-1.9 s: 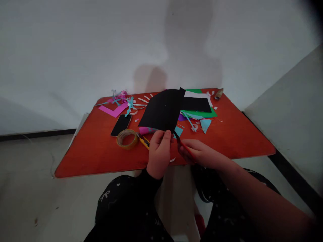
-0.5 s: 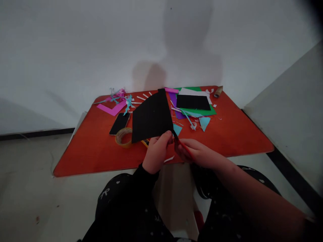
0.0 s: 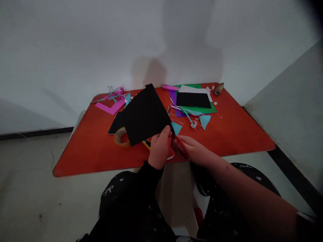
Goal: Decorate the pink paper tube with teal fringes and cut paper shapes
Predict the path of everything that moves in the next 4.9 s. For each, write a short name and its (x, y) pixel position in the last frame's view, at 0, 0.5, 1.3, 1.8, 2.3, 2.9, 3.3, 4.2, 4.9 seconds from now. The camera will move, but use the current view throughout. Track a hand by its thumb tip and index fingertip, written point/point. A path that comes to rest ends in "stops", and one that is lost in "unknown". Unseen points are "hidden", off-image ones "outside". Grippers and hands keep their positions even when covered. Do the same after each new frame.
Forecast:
red-handled scissors: (178, 141) (193, 118) (190, 118) (192, 118) (196, 118) (207, 116) (199, 120) (186, 123) (188, 120)
black paper sheet: (145, 116) (150, 109) (166, 110) (166, 113) (169, 112) stops
tiny black paper cutout: hidden hidden hidden hidden hidden (191, 122) (186, 126) (176, 130) (176, 128)
left hand: (168, 127)/(170, 135) (169, 124)/(171, 130) (175, 128)/(174, 133) (184, 124)/(181, 136) unknown
right hand: (170, 138)/(177, 148) (180, 125)/(180, 127) (181, 128)/(184, 127) (185, 131)/(189, 130) (187, 131)/(190, 130) (194, 122)/(194, 123) (186, 128)/(188, 128) (174, 131)/(176, 132) (176, 128)/(179, 130)

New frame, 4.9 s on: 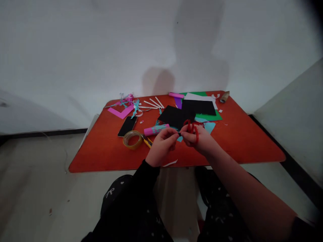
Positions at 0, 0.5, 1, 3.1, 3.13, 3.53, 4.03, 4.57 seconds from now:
red-handled scissors: (191, 127) (190, 127) (191, 128) (176, 142) stops
tiny black paper cutout: (180, 133) (178, 132) (179, 132) (170, 135) stops
left hand: (179, 135)/(176, 134) (178, 133)/(174, 135) (178, 134)/(176, 134) (172, 132)/(166, 136) stops
right hand: (180, 134)/(183, 136) (179, 133)/(182, 134) (181, 134)/(183, 134) (169, 140)/(170, 149) (169, 140)/(170, 149) (170, 140)/(172, 150) (170, 142)/(174, 151) (170, 142)/(174, 151)

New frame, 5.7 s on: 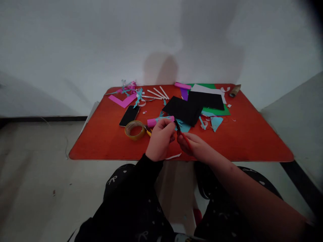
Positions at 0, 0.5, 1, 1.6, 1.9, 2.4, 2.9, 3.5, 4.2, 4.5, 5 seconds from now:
red-handled scissors: (183, 135) (183, 135) (187, 134) (189, 133) (191, 134) (211, 119) (202, 126) (202, 127) (202, 125) (189, 135) (185, 136)
tiny black paper cutout: (176, 124) (175, 122) (175, 121) (172, 120) (170, 119) (181, 125) (189, 134) (190, 129) (187, 129) (180, 125) (179, 126)
left hand: (177, 126)/(170, 129) (175, 123)/(170, 127) (176, 122)/(171, 125) (175, 121)/(170, 122) (172, 120)/(168, 121) (182, 126)/(179, 129) (189, 133)/(187, 135) (191, 132)/(189, 128) (187, 130)/(184, 132) (181, 127)/(176, 130) (179, 127)/(175, 130)
right hand: (176, 135)/(180, 144) (177, 135)/(183, 144) (188, 130)/(181, 145) (191, 127)/(185, 148) (192, 130)/(186, 147) (196, 122)/(198, 121) (189, 130)/(192, 132) (190, 132)/(193, 132) (187, 130)/(190, 131) (182, 133)/(183, 141) (180, 136)/(181, 145)

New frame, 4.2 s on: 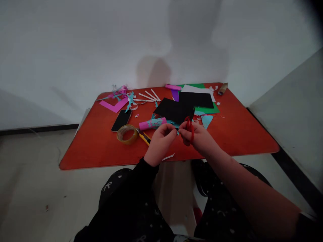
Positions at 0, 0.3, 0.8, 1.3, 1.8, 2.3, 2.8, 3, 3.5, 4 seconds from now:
red-handled scissors: (191, 125) (179, 135) (175, 137) (176, 137) (176, 137) (178, 135) (190, 126) (188, 126) (192, 122) (194, 121)
tiny black paper cutout: (177, 130) (170, 127) (169, 128) (169, 128) (168, 128) (168, 127) (178, 132) (178, 132) (178, 130) (179, 142)
left hand: (177, 131)/(174, 133) (170, 128)/(166, 131) (169, 128)/(165, 132) (168, 130)/(165, 133) (167, 131)/(164, 132) (167, 130)/(164, 131) (178, 134)/(175, 135) (178, 133)/(175, 134) (177, 130)/(175, 130) (171, 127)/(170, 130)
right hand: (177, 131)/(180, 131) (172, 134)/(175, 141) (170, 138)/(173, 146) unknown

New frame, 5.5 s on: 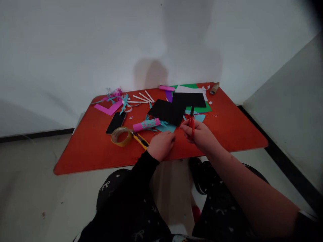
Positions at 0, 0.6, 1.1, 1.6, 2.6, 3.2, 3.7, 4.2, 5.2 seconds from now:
red-handled scissors: (192, 121) (181, 129) (174, 126) (161, 135) (161, 138) stops
tiny black paper cutout: hidden (170, 132) (164, 132) (153, 130) (154, 127) stops
left hand: (173, 141)/(174, 143) (172, 131)/(165, 133) (162, 133)/(162, 132) (153, 128)/(151, 131) stops
right hand: (180, 126)/(183, 128) (170, 135)/(172, 133) (163, 133)/(166, 132) (154, 136)/(162, 144) (156, 138)/(161, 148) (155, 138)/(162, 148) (154, 139)/(164, 148) stops

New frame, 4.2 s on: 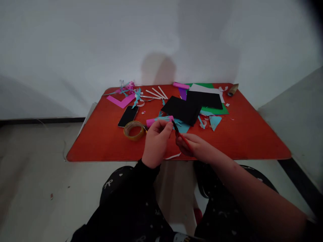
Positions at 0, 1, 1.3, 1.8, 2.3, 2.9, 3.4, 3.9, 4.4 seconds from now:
red-handled scissors: (180, 135) (183, 136) (182, 136) (182, 136) (182, 136) (191, 128) (197, 126) (200, 125) (204, 124)
tiny black paper cutout: (173, 123) (174, 124) (173, 124) (173, 124) (173, 124) (175, 125) (181, 129) (182, 129) (184, 131)
left hand: (173, 122)/(169, 129) (174, 124)/(171, 128) (173, 124)/(171, 129) (173, 125)/(171, 129) (173, 125)/(170, 129) (175, 124)/(173, 129) (182, 127)/(180, 133) (181, 127)/(182, 132) (185, 129)/(183, 133)
right hand: (175, 137)/(182, 146) (178, 137)/(184, 147) (178, 137)/(184, 147) (177, 139)/(185, 148) (177, 138)/(186, 147) (181, 133)/(182, 133) (181, 132)/(181, 128) (182, 131)/(181, 127) (188, 130)/(185, 125)

